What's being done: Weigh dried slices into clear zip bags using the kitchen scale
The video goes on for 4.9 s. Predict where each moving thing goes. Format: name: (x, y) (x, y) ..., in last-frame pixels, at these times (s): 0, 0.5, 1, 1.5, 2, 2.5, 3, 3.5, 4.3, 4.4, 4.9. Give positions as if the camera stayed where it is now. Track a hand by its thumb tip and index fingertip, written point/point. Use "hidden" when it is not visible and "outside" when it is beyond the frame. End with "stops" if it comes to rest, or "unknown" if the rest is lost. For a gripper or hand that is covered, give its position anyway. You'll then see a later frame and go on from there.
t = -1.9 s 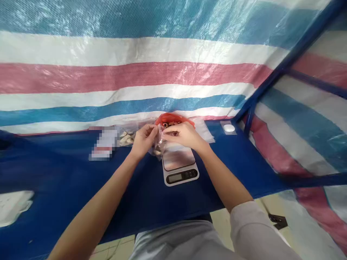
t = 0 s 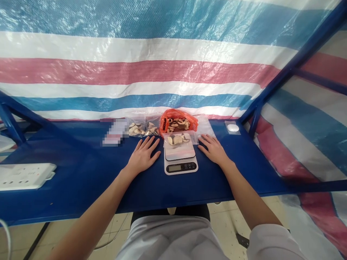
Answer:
clear zip bag of dried slices: (179, 139) (179, 139) (179, 139) (179, 139) (182, 139) (179, 140) (179, 142) (177, 141) (178, 145) stops
left hand: (160, 151)/(160, 140) (160, 150)/(159, 140) (160, 151)/(159, 140) (161, 144)/(162, 136) (172, 146)/(175, 138) (175, 133)/(177, 130) (183, 128)/(183, 130) (174, 125)/(174, 127) (169, 130)/(168, 132) stops
right hand: (199, 146)/(197, 138) (199, 146)/(197, 137) (199, 146)/(198, 138) (204, 136)/(199, 136) (195, 141)/(196, 137) (191, 137)/(189, 135) (189, 126)/(186, 126) (183, 125)/(183, 127) (185, 129)/(185, 131) stops

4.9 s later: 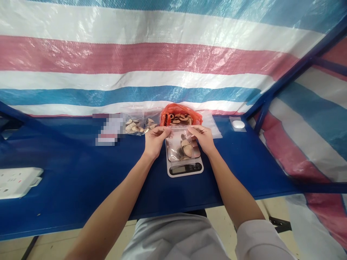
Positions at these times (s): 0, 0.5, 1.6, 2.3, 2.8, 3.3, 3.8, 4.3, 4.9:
left hand: (172, 129)/(170, 132) (173, 131)/(172, 133) (176, 132)/(176, 133) (177, 133)/(177, 135) (179, 134)/(178, 133) (179, 134)/(178, 133) (180, 135)/(177, 134) (180, 136)/(178, 135) (177, 132)/(175, 132)
right hand: (188, 128)/(187, 129) (186, 128)/(186, 129) (185, 131)/(186, 131) (184, 132)/(185, 134) (184, 134)/(185, 133) (185, 134)/(186, 134) (186, 134)/(186, 134) (184, 135)/(183, 135) (186, 131)/(187, 132)

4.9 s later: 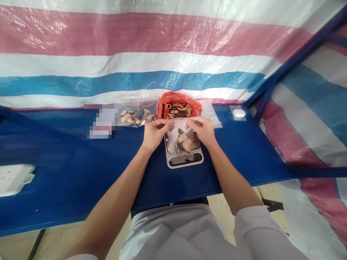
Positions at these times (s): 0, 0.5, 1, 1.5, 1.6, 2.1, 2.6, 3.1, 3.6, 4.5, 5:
clear zip bag of dried slices: (180, 139) (182, 139) (182, 140) (182, 140) (181, 140) (180, 141) (179, 139) (179, 136) (159, 119) (144, 111) (138, 113)
left hand: (175, 122)/(173, 123) (174, 121)/(173, 125) (176, 123)/(175, 125) (176, 123)/(175, 126) (176, 123)/(176, 124) (177, 123)/(175, 122) (170, 120)/(170, 121) (168, 118)/(168, 123) (136, 105)/(140, 107) (132, 121)/(133, 113) (131, 122)/(133, 112)
right hand: (185, 121)/(185, 122) (185, 119)/(184, 123) (182, 122)/(183, 125) (184, 120)/(183, 123) (183, 121)/(182, 123) (183, 124)/(182, 129) (186, 121)/(185, 126) (185, 120)/(183, 122) (161, 110)/(158, 109) (151, 102)/(147, 92) (139, 117)/(138, 109)

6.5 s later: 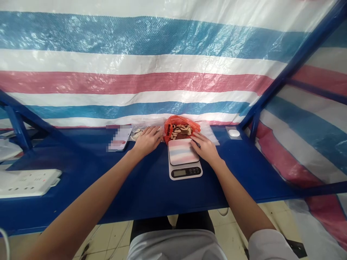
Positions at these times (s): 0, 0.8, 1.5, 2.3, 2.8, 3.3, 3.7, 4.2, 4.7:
empty clear zip bag: hidden hidden hidden hidden hidden hidden (204, 136) (207, 137) (184, 145)
left hand: (161, 137)/(164, 132) (160, 142)/(163, 135) (166, 156)/(165, 146) (165, 156)/(165, 146) (165, 155)/(163, 145) (165, 154)/(164, 145) (165, 155)/(164, 145) (165, 154)/(164, 146) (178, 135)/(175, 135)
right hand: (192, 141)/(189, 137) (197, 142)/(194, 138) (203, 150)/(201, 144) (203, 150)/(201, 144) (204, 145)/(202, 141) (201, 142)/(200, 138) (204, 138)/(202, 138) (209, 136)/(207, 138) (190, 132)/(189, 134)

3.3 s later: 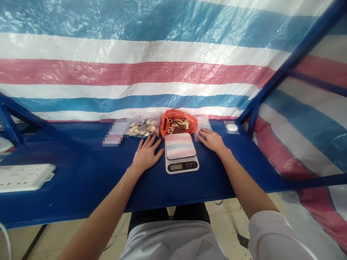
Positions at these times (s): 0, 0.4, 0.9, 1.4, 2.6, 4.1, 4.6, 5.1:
empty clear zip bag: hidden (202, 130) (204, 131) (180, 140) (154, 141) (159, 144) (165, 140) (168, 135)
left hand: (162, 149)/(160, 140) (162, 149)/(161, 139) (162, 149)/(160, 141) (175, 129)/(172, 129) (155, 126)/(157, 127) (169, 129)/(166, 133) (168, 134)/(165, 139) (171, 140)/(166, 122)
right hand: (198, 136)/(197, 132) (201, 133)/(199, 133) (206, 130)/(204, 132) (186, 126)/(186, 128) (161, 126)/(161, 124) (169, 132)/(166, 134) (174, 131)/(172, 132) (175, 131)/(173, 135)

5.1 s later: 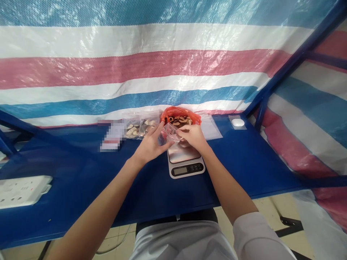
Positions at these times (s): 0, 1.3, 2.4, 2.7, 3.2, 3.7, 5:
empty clear zip bag: (170, 136) (173, 138) (173, 138) (171, 135) (167, 129) (162, 130) (161, 132)
left hand: (173, 142)/(166, 122) (175, 142)/(174, 121) (178, 144)/(171, 120) (177, 138)/(173, 122) (174, 130)/(168, 117) (169, 127)/(164, 118) (168, 129)/(164, 119)
right hand: (177, 132)/(176, 135) (171, 137)/(171, 138) (173, 135)/(172, 135) (172, 134)/(170, 133) (181, 120)/(180, 122) (173, 126)/(172, 125) (173, 129)/(173, 128)

